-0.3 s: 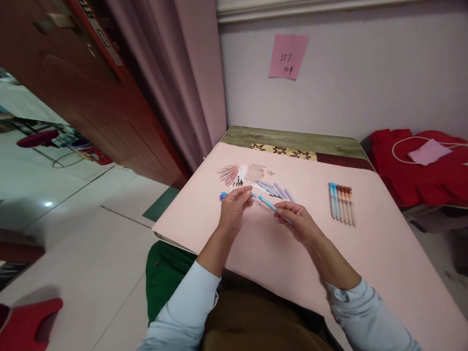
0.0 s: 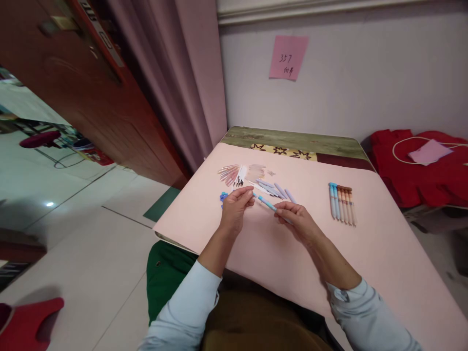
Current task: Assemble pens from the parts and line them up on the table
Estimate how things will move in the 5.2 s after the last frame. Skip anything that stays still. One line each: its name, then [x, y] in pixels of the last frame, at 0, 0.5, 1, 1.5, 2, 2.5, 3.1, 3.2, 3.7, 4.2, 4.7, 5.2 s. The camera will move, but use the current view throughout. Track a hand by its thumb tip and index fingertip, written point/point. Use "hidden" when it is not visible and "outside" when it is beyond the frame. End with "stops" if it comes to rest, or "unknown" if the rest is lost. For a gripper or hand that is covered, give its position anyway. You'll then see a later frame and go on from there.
light blue pen: [272, 207] [269, 208] [271, 213] [293, 201] [332, 185] [324, 184] [328, 185] [327, 186] [325, 196] stops
small blue pen topper: [254, 195] [256, 196] [259, 200] [286, 183] [332, 172] [324, 176] [326, 178] [325, 179] stops
left hand: [254, 192]/[253, 189] [257, 194]/[255, 189] [262, 194]/[257, 188] [293, 189]/[283, 171] [273, 231]/[274, 227] [271, 229]/[274, 228] [270, 228]/[274, 229] [270, 228]/[274, 230] [269, 229]/[272, 231] [222, 196]/[221, 195] [220, 193]/[219, 193] [245, 193]/[246, 196]
right hand: [277, 211]/[274, 209] [275, 213]/[273, 210] [270, 216]/[270, 213] [294, 209]/[294, 208] [332, 194]/[330, 195] [327, 194]/[325, 193] [330, 195]/[327, 195] [330, 195]/[327, 196] [301, 187]/[301, 192] [259, 196]/[258, 198] [251, 192]/[252, 194] [262, 203]/[259, 213]

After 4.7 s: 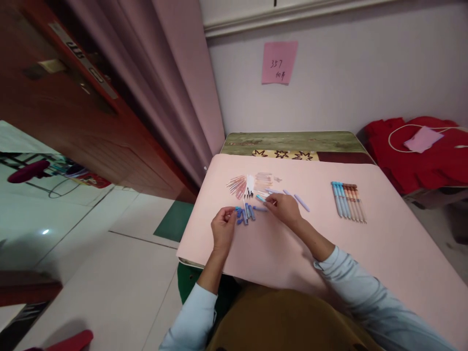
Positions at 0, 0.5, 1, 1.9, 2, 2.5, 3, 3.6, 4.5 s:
short blue upper pen barrel: [263, 199] [266, 209] [270, 221] [274, 229] [275, 231] [276, 248] [274, 249] [275, 243] [275, 233]
left hand: [239, 212]/[236, 210] [265, 210]/[263, 210] [273, 221]/[272, 219] [277, 232]/[277, 228] [277, 232]/[278, 229] [276, 254]/[279, 251] [272, 256]/[278, 253] [273, 249]/[276, 243] [277, 233]/[279, 232]
right hand: [266, 204]/[266, 205] [281, 217]/[278, 225] [292, 216]/[290, 218] [271, 217]/[269, 220] [271, 219]/[272, 224] [249, 202]/[252, 203] [246, 201]/[246, 197] [270, 187]/[272, 190] [293, 203]/[293, 205]

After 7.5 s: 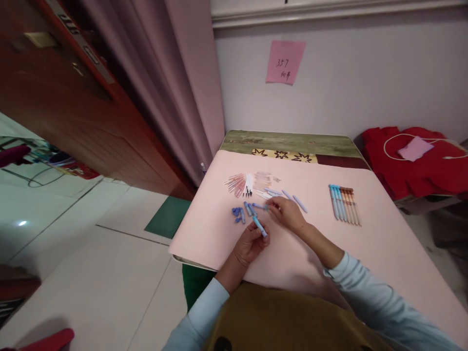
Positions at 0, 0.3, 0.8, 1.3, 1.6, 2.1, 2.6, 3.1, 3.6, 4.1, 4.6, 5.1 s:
short blue upper pen barrel: [260, 227] [266, 230] [266, 224] [265, 222] [267, 221] [268, 224] [270, 225] [265, 224] [257, 221] [258, 224] [267, 224] [259, 208]
pale blue lower pen barrel: hidden hidden hidden hidden hidden hidden [286, 197] [300, 216] stops
thin white pen refill: hidden hidden hidden hidden hidden hidden hidden hidden hidden hidden [278, 224] [280, 209]
left hand: [264, 232]/[264, 229] [270, 233]/[269, 230] [271, 227]/[268, 223] [272, 227]/[270, 225] [273, 227]/[272, 225] [275, 230]/[274, 228] [275, 230]/[276, 226] [270, 230]/[268, 225] [263, 227]/[260, 222] [266, 228]/[263, 223] [282, 222]/[276, 223] [275, 204]/[268, 207]
right hand: [268, 205]/[266, 205] [270, 220]/[267, 218] [275, 230]/[276, 233] [296, 212]/[295, 215] [305, 208]/[308, 205] [288, 199]/[287, 199] [288, 201]/[288, 200] [305, 221]/[304, 218] [295, 210]/[293, 210] [276, 200]/[277, 202] [294, 232]/[292, 233] [305, 221]/[303, 219]

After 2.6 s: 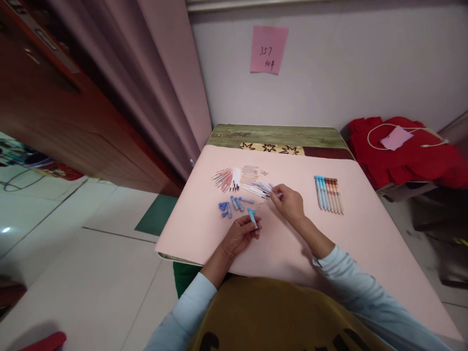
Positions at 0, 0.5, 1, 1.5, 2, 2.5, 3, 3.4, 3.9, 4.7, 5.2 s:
short blue upper pen barrel: [253, 219] [247, 219] [240, 217] [241, 219] [249, 219] [241, 203] [245, 203] [249, 203] [257, 207] [256, 199] [252, 226]
pale blue lower pen barrel: [269, 191] [283, 209] [284, 209] [285, 210] [285, 210] [283, 211] [283, 212] [283, 212] [283, 215] [280, 214] [280, 208]
thin white pen refill: hidden hidden hidden hidden [261, 218] [262, 203] [266, 203] [268, 204] [275, 209] [272, 207] [273, 203]
left hand: [257, 225]/[259, 220] [252, 224]/[251, 220] [245, 222]/[243, 217] [248, 223]/[246, 218] [264, 216]/[259, 218] [256, 199]/[251, 202] [262, 199]/[256, 201] [266, 199]/[260, 203] [274, 205]/[269, 206] [262, 203]/[260, 199] [257, 231]/[255, 225]
right hand: [272, 195]/[273, 194] [289, 214]/[288, 210] [279, 203]/[277, 204] [262, 195]/[263, 197] [276, 226]/[275, 226] [288, 214]/[286, 212] [288, 216]/[286, 214] [286, 216]/[284, 215] [284, 219]/[282, 217] [285, 221]/[283, 220] [287, 214]/[286, 213]

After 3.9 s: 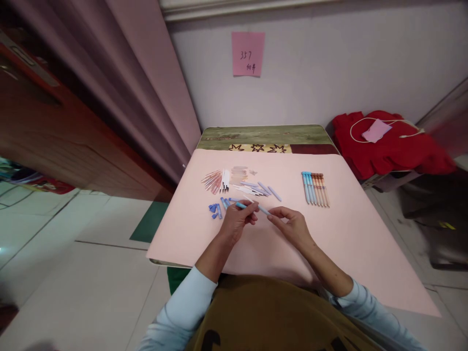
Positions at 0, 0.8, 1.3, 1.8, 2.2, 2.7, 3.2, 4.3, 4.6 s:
short blue upper pen barrel: [242, 207] [241, 199] [239, 225] [236, 224] [235, 225] [237, 223] [239, 226] [235, 227] [234, 227]
left hand: [257, 203]/[254, 205] [247, 202]/[245, 198] [243, 230]/[243, 225] [238, 228]/[241, 223] [236, 228]/[241, 225] [238, 229]/[243, 223] [243, 232]/[245, 224] [237, 231]/[239, 224] [238, 233]/[239, 226]
right hand: [269, 216]/[269, 215] [270, 218]/[269, 217] [275, 212]/[275, 211] [272, 211]/[274, 209] [269, 212]/[274, 209] [269, 211]/[274, 208] [273, 211]/[275, 208] [251, 218]/[247, 212] [259, 209]/[259, 206]

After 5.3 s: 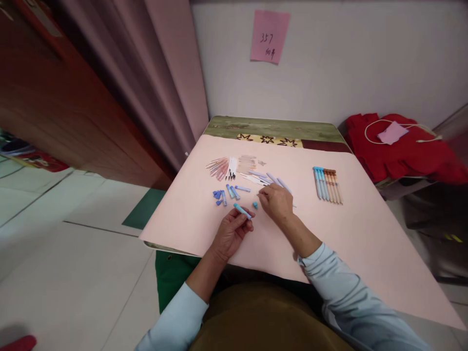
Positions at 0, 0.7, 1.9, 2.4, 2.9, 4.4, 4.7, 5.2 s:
short blue upper pen barrel: [243, 211] [239, 198] [239, 201] [239, 200] [236, 201] [257, 225] [254, 230] [250, 230]
small blue pen topper: [255, 205] [255, 205] [255, 205] [255, 205] [255, 205] hidden hidden [242, 197]
left hand: [248, 215]/[247, 212] [243, 204]/[243, 201] [245, 202]/[245, 200] [242, 202]/[243, 200] [239, 204]/[239, 201] [261, 232]/[263, 230] [257, 236]/[259, 234] [252, 238]/[254, 234]
right hand: [262, 193]/[260, 194] [268, 188]/[265, 188] [257, 198]/[258, 195] [255, 201]/[257, 199] [272, 189]/[270, 186] [245, 195]/[244, 197] [239, 198]/[240, 196] [236, 199]/[237, 199]

